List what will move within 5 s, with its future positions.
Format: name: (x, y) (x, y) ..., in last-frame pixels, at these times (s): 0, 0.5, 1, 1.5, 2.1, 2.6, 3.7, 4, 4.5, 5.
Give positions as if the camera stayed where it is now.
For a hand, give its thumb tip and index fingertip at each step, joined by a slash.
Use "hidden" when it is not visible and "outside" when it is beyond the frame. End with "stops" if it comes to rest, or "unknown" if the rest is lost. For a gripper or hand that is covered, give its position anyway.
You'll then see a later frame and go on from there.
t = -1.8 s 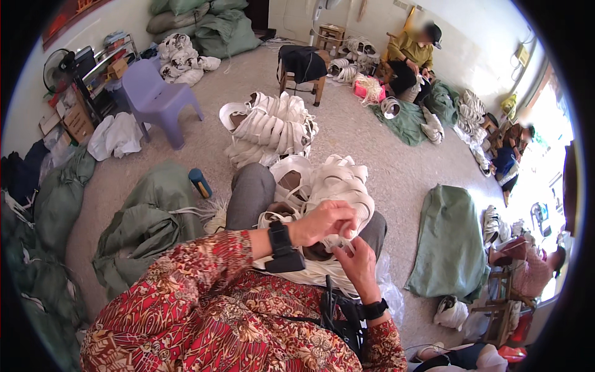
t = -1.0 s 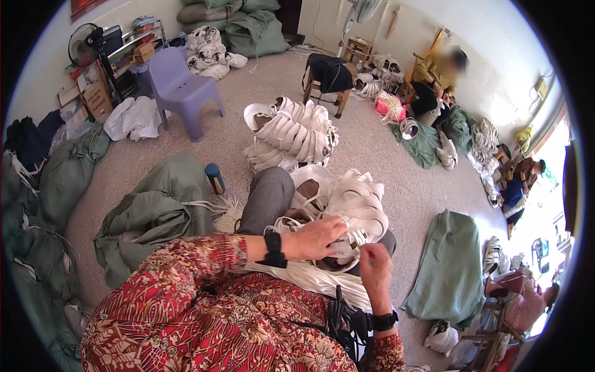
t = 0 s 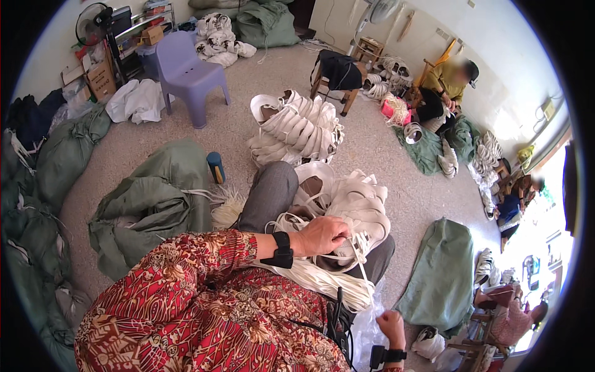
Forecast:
white shoelace: (358, 253) (357, 247) (358, 249) (351, 256) (352, 253) (347, 262) (355, 250) stops
left hand: (343, 239)/(342, 234) (352, 228)/(350, 224) (360, 239)/(351, 241) (342, 242)/(352, 230) (345, 259)/(348, 255) (350, 250)/(355, 246) (332, 216)/(332, 218) (344, 232)/(342, 235) (342, 234)/(342, 232) (336, 248)/(336, 242)
right hand: (377, 314)/(380, 317) (364, 267)/(366, 267) (351, 262)/(354, 269) (352, 292)/(352, 297) (337, 296)/(337, 297) (342, 297)/(340, 298) (410, 292)/(408, 286) (359, 276)/(355, 273) (360, 275)/(355, 275) (356, 271)/(354, 272)

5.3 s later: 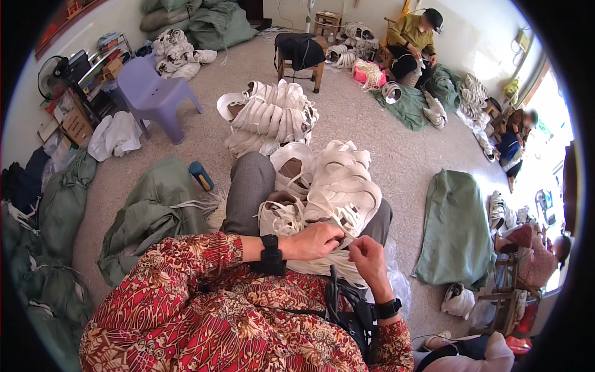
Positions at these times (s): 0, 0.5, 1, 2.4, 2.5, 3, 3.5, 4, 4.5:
left hand: (337, 245)/(343, 236) (342, 241)/(345, 238) (321, 235)/(317, 234) (335, 218)/(335, 211) (335, 216)/(336, 210) (334, 213)/(335, 209) (331, 217)/(337, 209) (336, 216)/(338, 208) (326, 233)/(326, 229)
right hand: (352, 245)/(352, 248) (351, 246)/(353, 248) (341, 246)/(350, 243) (340, 260)/(340, 257) (339, 261)/(339, 258) (336, 246)/(334, 249) (347, 251)/(351, 254) (350, 252)/(354, 252) (340, 244)/(351, 244)

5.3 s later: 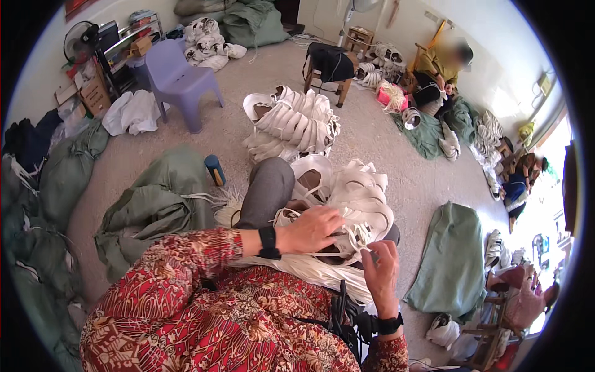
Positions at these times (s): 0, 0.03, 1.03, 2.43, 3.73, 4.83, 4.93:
left hand: (333, 240)/(338, 224) (334, 239)/(339, 225) (345, 227)/(340, 224) (352, 223)/(355, 218) (285, 175)/(287, 172) stops
right hand: (360, 253)/(369, 252) (359, 252)/(366, 250) (372, 282)/(373, 284) (397, 251)/(399, 248) (370, 233)/(375, 229) stops

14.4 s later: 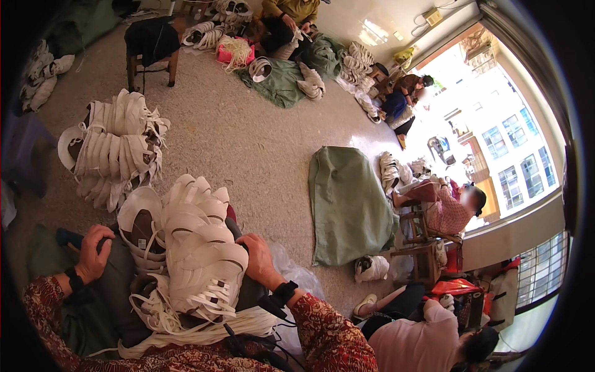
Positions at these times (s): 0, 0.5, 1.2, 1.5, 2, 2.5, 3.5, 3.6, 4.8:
white sneaker upper with laces: (206, 282) (206, 282) (206, 282) (213, 283) (206, 282) (121, 281) (115, 293) (115, 293) (122, 290)
stack of white shoe uppers: (196, 213) (196, 213) (196, 213) (196, 213) (196, 213) (197, 224) (219, 223) (222, 222) (216, 224)
white shoelace: (213, 300) (213, 300) (213, 300) (216, 298) (193, 296) (123, 309) (161, 333) stops
left hand: (109, 243)/(109, 239) (114, 239)/(115, 236) (134, 268)/(130, 257) (191, 306)/(185, 287) (169, 290)/(167, 268) (196, 323)/(184, 295) (159, 315)/(157, 280) (155, 316)/(148, 277) (159, 304)/(147, 286)
right hand: (235, 253)/(238, 243) (241, 252)/(245, 242) (269, 266)/(265, 260) (243, 299)/(239, 290) (228, 304)/(225, 300) (199, 287)/(193, 285) (221, 222)/(219, 207) (226, 214)/(222, 197) (233, 220)/(231, 215)

